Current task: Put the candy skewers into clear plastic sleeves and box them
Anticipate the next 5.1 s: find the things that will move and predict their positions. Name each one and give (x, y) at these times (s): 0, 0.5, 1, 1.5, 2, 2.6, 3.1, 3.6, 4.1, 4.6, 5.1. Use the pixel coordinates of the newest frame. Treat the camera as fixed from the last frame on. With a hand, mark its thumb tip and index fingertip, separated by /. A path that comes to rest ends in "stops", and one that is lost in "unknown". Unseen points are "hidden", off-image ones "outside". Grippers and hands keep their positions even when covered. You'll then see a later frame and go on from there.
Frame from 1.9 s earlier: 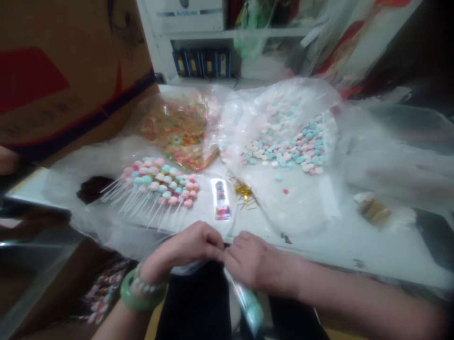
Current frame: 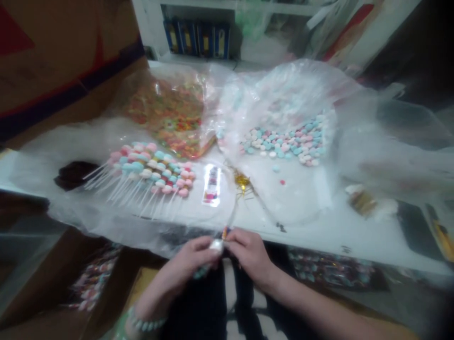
sleeved candy skewer with blue and white marshmallows: (211, 253) (165, 263) hidden hidden hidden hidden hidden hidden hidden hidden hidden
clear printed plastic sleeve: (211, 184) (211, 184) (208, 183) (201, 201) (179, 210) (140, 212) (117, 219) (106, 215) (103, 216) (141, 206) (183, 195)
pink and white candy skewer: (185, 181) (185, 181) (185, 181) (185, 181) (185, 181) (185, 181) (185, 181) (183, 180) (186, 186) (197, 214) (205, 216)
right hand: (226, 245)/(227, 250) (201, 243)/(199, 250) (213, 197)/(213, 198) (206, 211)/(206, 195) (201, 213)/(204, 210) (184, 210)/(191, 217) (174, 213)/(180, 222) (172, 193)/(176, 203) (192, 204)/(196, 209) (220, 231)/(219, 240) (229, 230)/(225, 235)

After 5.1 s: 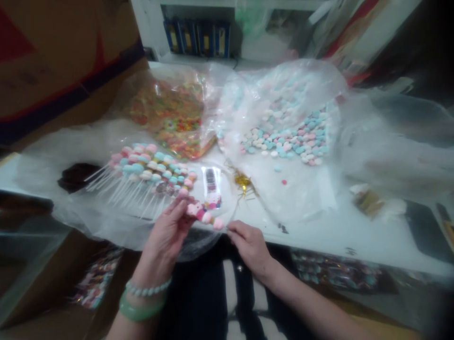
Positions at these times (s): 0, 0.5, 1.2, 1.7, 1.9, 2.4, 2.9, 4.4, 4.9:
clear printed plastic sleeve: (180, 198) (183, 203) (184, 200) (185, 204) (182, 203) (190, 205) (202, 203) (206, 201) (224, 202)
pink and white candy skewer: (206, 217) (205, 219) (202, 214) (201, 216) (198, 215) (202, 212) (205, 207) (206, 201) (222, 202)
left hand: (188, 199)/(188, 196) (195, 206)/(193, 202) (193, 204)/(193, 201) (192, 202)/(195, 205) (185, 201)/(187, 198) (196, 203)/(199, 202) (214, 206)/(212, 204) (223, 205)/(225, 203) (232, 220)/(230, 225)
right hand: (229, 232)/(225, 238) (223, 234)/(224, 240) (222, 231)/(215, 235) (215, 235)/(216, 231) (213, 229)/(215, 230) (217, 225)/(212, 230) (217, 224)/(219, 228) (218, 216)/(215, 220) (222, 212)/(222, 211)

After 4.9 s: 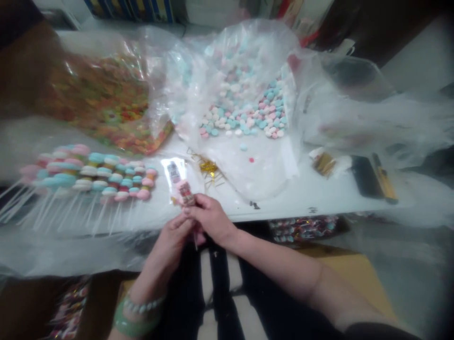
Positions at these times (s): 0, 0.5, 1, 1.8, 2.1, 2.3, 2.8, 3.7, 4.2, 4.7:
clear printed plastic sleeve: (186, 198) (182, 199) (199, 195) (190, 192) (191, 192) (193, 190) (200, 229) (169, 251) (120, 268) hidden
pink and white candy skewer: (186, 198) (182, 199) (199, 195) (190, 192) (191, 192) (193, 190) (200, 229) (169, 251) (120, 268) hidden
gold twist tie: hidden (220, 185) (196, 212) (192, 213) (190, 213) (190, 213) hidden hidden hidden hidden
left hand: (197, 215)/(198, 220) (185, 214)/(184, 219) (200, 213)/(193, 220) (191, 211)/(190, 213) (192, 208)/(189, 216) (192, 208)/(189, 219) (194, 233)/(186, 250) (169, 230)/(184, 239) (111, 276)/(131, 252) unknown
right hand: (185, 209)/(186, 208) (222, 190)/(220, 195) (200, 214)/(186, 213) (193, 217)/(176, 210) (192, 216)/(192, 209) (189, 218)/(194, 211) (181, 242)/(185, 247) (175, 227)/(184, 231) (155, 241)/(159, 244) (181, 188)/(181, 191)

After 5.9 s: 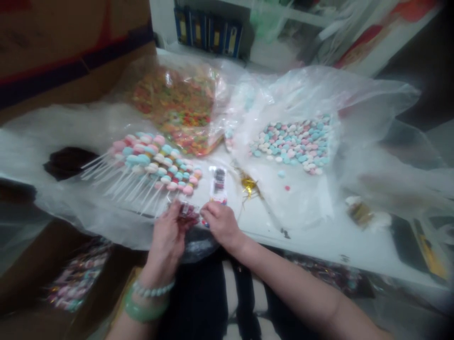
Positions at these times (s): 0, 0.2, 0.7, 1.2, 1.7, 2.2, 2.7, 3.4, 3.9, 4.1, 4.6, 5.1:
clear printed plastic sleeve: (187, 212) (177, 210) (157, 213) (154, 206) (164, 202) (182, 196) (197, 191) (198, 210) (201, 199) (202, 200) (205, 200) (214, 205)
pink candy skewer with blue tip: (193, 182) (193, 182) (199, 185) (209, 194) (231, 200) (223, 194) (220, 198) (220, 204) (220, 206) (220, 206) (220, 205) (220, 197)
blue marshmallow: hidden hidden hidden hidden (207, 185) (201, 177) hidden hidden hidden hidden hidden (215, 179)
left hand: (187, 199)/(186, 204) (185, 207)/(185, 209) (162, 209)/(163, 210) (157, 203)/(157, 200) (172, 201)/(167, 196) (204, 181)/(204, 180) (209, 183)/(208, 184) (206, 190)/(207, 188) (215, 193)/(210, 190) (214, 193)/(210, 190) (214, 190)/(211, 188) (211, 179)/(213, 179)
right hand: (201, 211)/(201, 219) (189, 210)/(193, 218) (200, 207)/(195, 206) (221, 212)/(223, 215) (245, 220)/(245, 226) (242, 208)/(236, 212) (238, 209)/(234, 213) (241, 218)/(240, 224) (238, 221)/(235, 226) (237, 219)/(234, 225) (236, 217)/(235, 222) (231, 216)/(233, 216)

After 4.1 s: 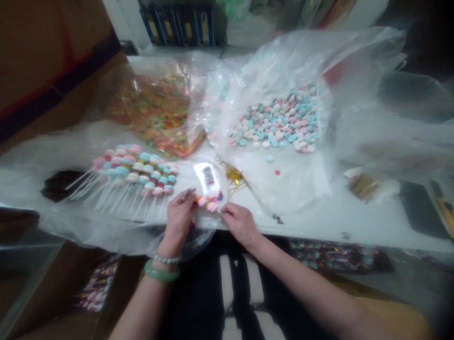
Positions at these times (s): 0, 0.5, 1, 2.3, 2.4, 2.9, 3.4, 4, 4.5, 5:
clear printed plastic sleeve: (187, 200) (189, 200) (196, 204) (195, 200) (197, 201) (175, 196) (170, 196) stops
pink candy skewer with blue tip: (206, 203) (206, 203) (202, 195) (208, 184) (201, 187) (214, 191) (207, 202) (204, 209) (204, 211) (208, 205)
blue marshmallow: hidden hidden (190, 179) (199, 168) (189, 173) (200, 178) (191, 192) hidden hidden hidden
left hand: (196, 192)/(195, 190) (195, 189)/(194, 187) (184, 179)/(191, 178) (206, 196)/(201, 196) (209, 195)/(206, 194) (177, 193)/(177, 194) (174, 194)/(174, 192) (166, 191)/(167, 193) (169, 189)/(172, 194) (175, 190)/(172, 196)
right hand: (224, 214)/(221, 220) (222, 212)/(221, 217) (207, 213)/(212, 212) (214, 206)/(218, 208) (214, 205)/(217, 208) (230, 208)/(232, 213) (232, 216)/(230, 223) (238, 221)/(227, 222) (239, 219)/(227, 222) (235, 216)/(231, 222)

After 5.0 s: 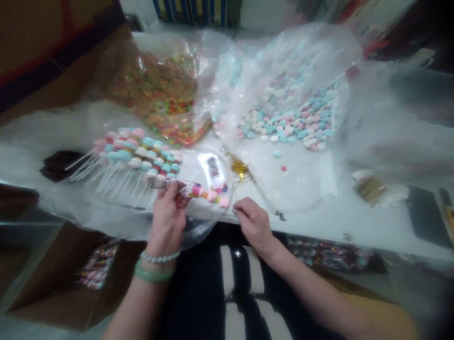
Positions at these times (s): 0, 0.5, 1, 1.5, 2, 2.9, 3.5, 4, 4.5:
clear printed plastic sleeve: (174, 186) (174, 185) (179, 188) (186, 182) (190, 180) (194, 185) (193, 184) (192, 183) (192, 187)
left hand: (178, 178)/(175, 184) (183, 180)/(180, 184) (196, 185)/(189, 186) (198, 185)/(197, 188) (199, 182)/(200, 188) (205, 184)/(206, 189) (199, 184)/(206, 193) (200, 184)/(204, 189) (198, 179)/(199, 183)
right hand: (238, 210)/(234, 214) (231, 215)/(233, 215) (233, 212)/(232, 214) (233, 213)/(231, 217) (232, 214)/(231, 217) (230, 206)/(221, 207) (222, 216)/(224, 219) (222, 212)/(216, 216) (225, 212)/(215, 211)

